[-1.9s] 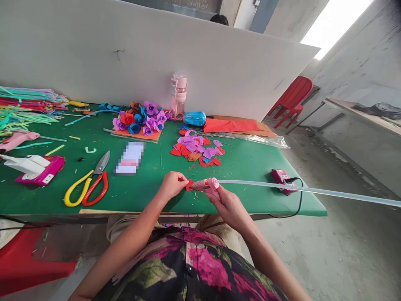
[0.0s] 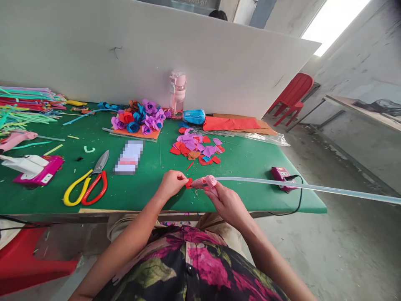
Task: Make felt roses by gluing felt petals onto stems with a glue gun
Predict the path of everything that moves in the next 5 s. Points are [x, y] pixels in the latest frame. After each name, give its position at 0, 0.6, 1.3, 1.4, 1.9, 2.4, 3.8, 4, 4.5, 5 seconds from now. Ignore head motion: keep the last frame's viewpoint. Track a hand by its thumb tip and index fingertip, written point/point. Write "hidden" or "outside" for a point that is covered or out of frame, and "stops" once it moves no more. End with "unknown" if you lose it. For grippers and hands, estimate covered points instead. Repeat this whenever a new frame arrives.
pink glue gun: [207, 182] [209, 182] [210, 184] [210, 184] [209, 183] [209, 182] [211, 182] [217, 179] [226, 166] [231, 165]
red felt petal: [189, 183] [189, 183] [189, 183] [189, 183] [189, 184] [190, 183] [190, 183] [190, 184] [194, 167] [196, 149]
left hand: [187, 180]/[187, 186] [188, 180]/[186, 185] [188, 180]/[186, 185] [187, 180]/[186, 185] [188, 181]/[187, 185] [188, 180]/[186, 185] [187, 180]/[186, 185] [188, 180]/[186, 185] [193, 163]/[190, 167] [197, 145]/[195, 149]
right hand: [209, 192]/[205, 187] [211, 191]/[207, 188] [212, 193]/[207, 189] [211, 193]/[207, 188] [210, 192]/[206, 188] [211, 191]/[207, 187] [213, 192]/[209, 188] [218, 187]/[215, 185] [225, 166]/[230, 176] [200, 145]/[198, 149]

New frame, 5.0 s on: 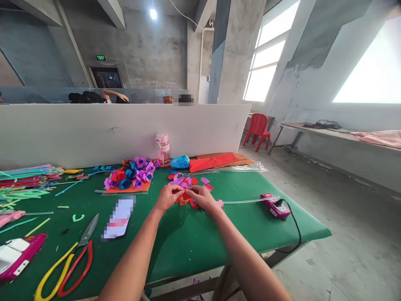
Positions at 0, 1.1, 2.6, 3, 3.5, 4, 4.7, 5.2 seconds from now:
red felt petal: [185, 196] [189, 184] [189, 186] [189, 186] [187, 184] [181, 190] stops
left hand: [185, 192]/[184, 195] [181, 189]/[179, 193] [188, 194]/[185, 197] [187, 194]/[185, 198] [187, 193]/[184, 197] [179, 191]/[180, 194] [178, 191]/[178, 193] [176, 189]/[176, 191]
right hand: [187, 191]/[187, 195] [193, 185]/[191, 192] [192, 185]/[192, 190] [191, 185]/[190, 189] [185, 189]/[186, 186] [180, 195]/[182, 189] [179, 196]/[182, 190] [176, 195]/[179, 194]

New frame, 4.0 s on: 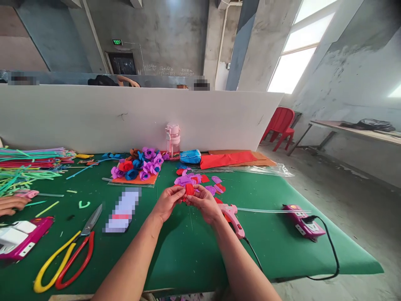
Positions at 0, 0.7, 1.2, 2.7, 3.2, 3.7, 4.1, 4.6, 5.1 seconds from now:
right hand: [188, 196]/[190, 189] [187, 198]/[191, 190] [183, 196]/[186, 193] [184, 195]/[184, 194] [188, 192]/[187, 194] [186, 193]/[186, 197] stops

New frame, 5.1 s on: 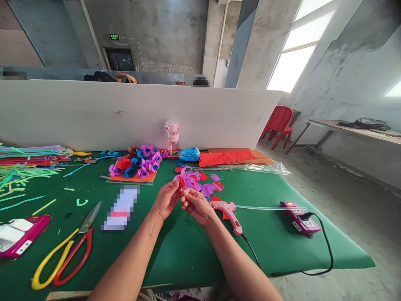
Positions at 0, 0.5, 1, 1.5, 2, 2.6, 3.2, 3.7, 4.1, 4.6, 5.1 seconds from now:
left hand: [181, 184]/[183, 186] [177, 180]/[178, 182] [175, 181]/[173, 182] [176, 181]/[173, 182] [174, 180]/[170, 180] [180, 184]/[181, 185] [183, 186]/[189, 188] [182, 186]/[186, 188] [183, 187]/[181, 191] stops

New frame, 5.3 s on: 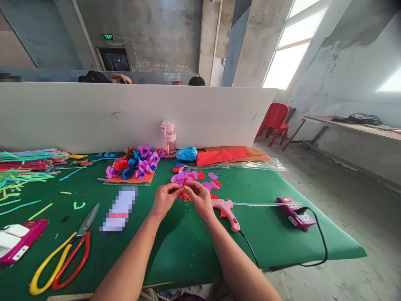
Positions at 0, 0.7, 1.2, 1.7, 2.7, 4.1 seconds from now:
pink glue gun: [226, 209] [226, 209] [226, 209] [226, 209] [247, 185] [243, 199]
right hand: [185, 187]/[186, 187] [187, 185]/[187, 186] [191, 183]/[191, 184] [235, 191]/[233, 200] [250, 198]/[252, 194] [216, 209]/[210, 209]

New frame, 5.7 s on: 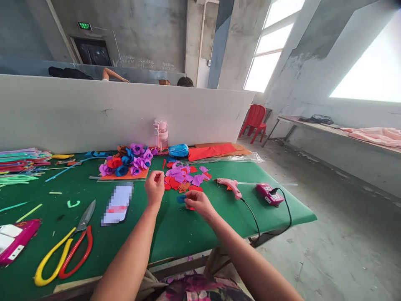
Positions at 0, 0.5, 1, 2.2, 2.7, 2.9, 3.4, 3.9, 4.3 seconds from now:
thin stem with red felt bud: [164, 166] [176, 170] [170, 167] [173, 172] [179, 177] [179, 178] [194, 196] [192, 196] [191, 197]
red felt petal: [190, 207] [190, 207] [190, 207] [190, 207] [194, 195] [195, 191] hidden hidden hidden
blue felt petal: [182, 199] [186, 175] [178, 175] [183, 183] [188, 186] [188, 188] [196, 205] stops
left hand: [163, 174]/[163, 175] [175, 177]/[174, 179] [171, 174]/[170, 177] [182, 181]/[180, 181] [187, 185]/[184, 187] [189, 186]/[186, 188] [196, 200]/[194, 202] stops
right hand: [184, 200]/[185, 198] [186, 177]/[189, 178] [180, 175]/[181, 176] [231, 177]/[231, 181] [186, 210]/[185, 207] [198, 195]/[195, 192] [237, 188]/[240, 195] [234, 190]/[232, 195] [232, 198]/[225, 198]

